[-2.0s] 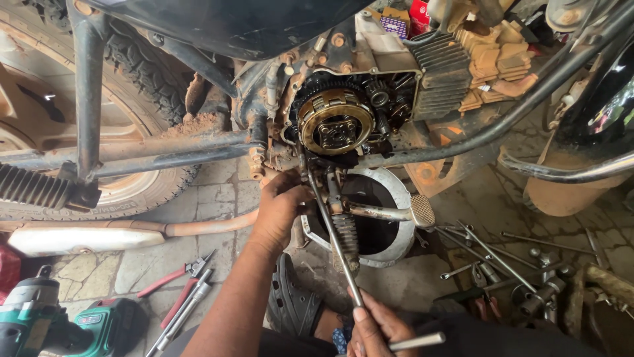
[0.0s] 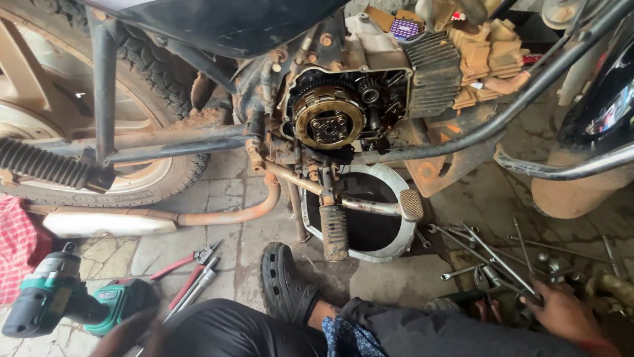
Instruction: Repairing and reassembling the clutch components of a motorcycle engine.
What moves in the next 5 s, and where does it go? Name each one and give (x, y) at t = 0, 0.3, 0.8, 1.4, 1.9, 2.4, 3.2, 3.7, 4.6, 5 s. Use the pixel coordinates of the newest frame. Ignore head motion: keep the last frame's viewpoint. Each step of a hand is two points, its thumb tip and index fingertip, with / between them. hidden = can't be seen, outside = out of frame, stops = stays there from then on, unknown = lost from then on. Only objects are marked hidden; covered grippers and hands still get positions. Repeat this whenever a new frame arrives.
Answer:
steel T-handle socket wrench: (525, 254) (521, 259) (511, 242) stops
oily black metal plate: (334, 156) (334, 156) (334, 156) (342, 143) (343, 144) (343, 145) (345, 151) (350, 150) (352, 152) (380, 148)
left hand: (176, 313)/(165, 301) (281, 224)/(273, 218) (295, 214)/(288, 214) (306, 210)/(298, 208) (306, 210)/(296, 208) (303, 209)/(294, 205) (299, 169)/(290, 153) (313, 147)/(293, 131) (307, 148)/(297, 140) (288, 146)/(289, 147)
right hand: (528, 304)/(533, 275) (524, 305)/(530, 287) (345, 179)/(346, 161) (321, 155)/(314, 147) (331, 154)/(316, 146) (333, 156)/(317, 148) (367, 143)/(368, 143) (359, 141)/(360, 145) (374, 137)/(377, 143) (406, 144)/(407, 146)

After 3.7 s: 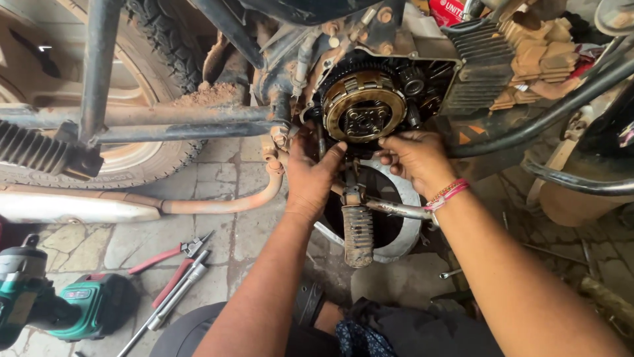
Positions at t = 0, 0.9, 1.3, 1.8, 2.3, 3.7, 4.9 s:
oily black metal plate: (369, 149) (371, 151) (400, 150) (436, 159) (446, 177) (431, 177) (428, 174)
left hand: (340, 144)/(316, 123) (334, 145)/(317, 133) (314, 141)/(311, 141) (311, 146)/(305, 143) (293, 152)/(288, 149) (407, 191)/(416, 157) (408, 186)/(411, 152)
right hand: (384, 141)/(383, 145) (401, 138)/(403, 145) (434, 149)/(434, 151) (469, 166)/(473, 161) (473, 185)/(486, 186) (461, 194)/(472, 193) (431, 232)/(430, 232)

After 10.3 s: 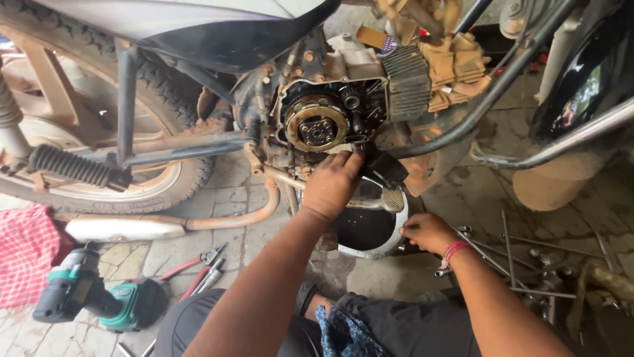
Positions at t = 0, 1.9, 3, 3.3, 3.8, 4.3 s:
right hand: (400, 231)/(403, 232) (458, 211)/(462, 214) (540, 253)/(548, 252) (551, 244)/(559, 245) (564, 257)/(570, 253) (514, 320)/(526, 315)

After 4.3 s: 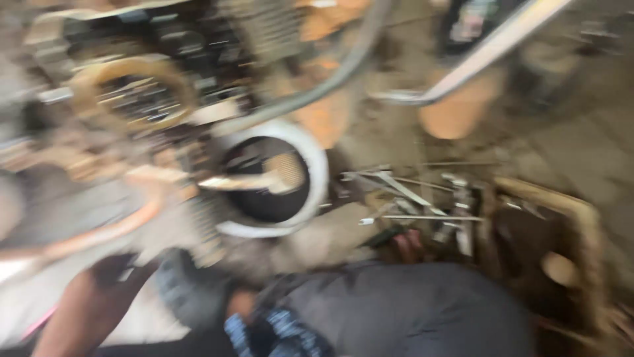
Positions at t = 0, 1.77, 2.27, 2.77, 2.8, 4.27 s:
long chrome T-handle wrench: hidden outside (135, 314) stops
small steel socket: hidden hidden hidden (521, 235) (527, 238) (348, 205)
left hand: (145, 274)/(136, 261) outside unknown

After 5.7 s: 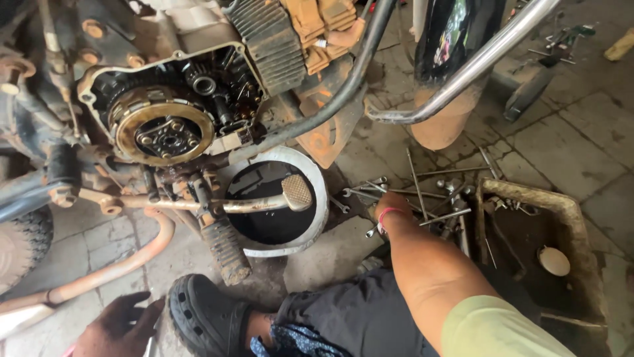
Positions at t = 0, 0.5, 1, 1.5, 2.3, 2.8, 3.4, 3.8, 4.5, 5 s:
chrome socket extension bar: outside outside outside outside outside outside outside outside (287, 335) (282, 323)
blue patterned rag: (294, 341) (294, 341) (295, 331) (274, 339) (319, 318) (303, 333) outside (306, 327) stops
left hand: (158, 308)/(143, 299) (151, 307)/(135, 296) (201, 334)/(188, 325) (278, 326)/(287, 321) outside/(242, 353) outside outside outside/(274, 354) (296, 338)/(292, 324) (293, 324)/(286, 311)
right hand: (384, 202)/(385, 202) (372, 218)/(381, 203) (312, 356)/(287, 338) outside/(263, 308) (312, 323)/(307, 297) unknown

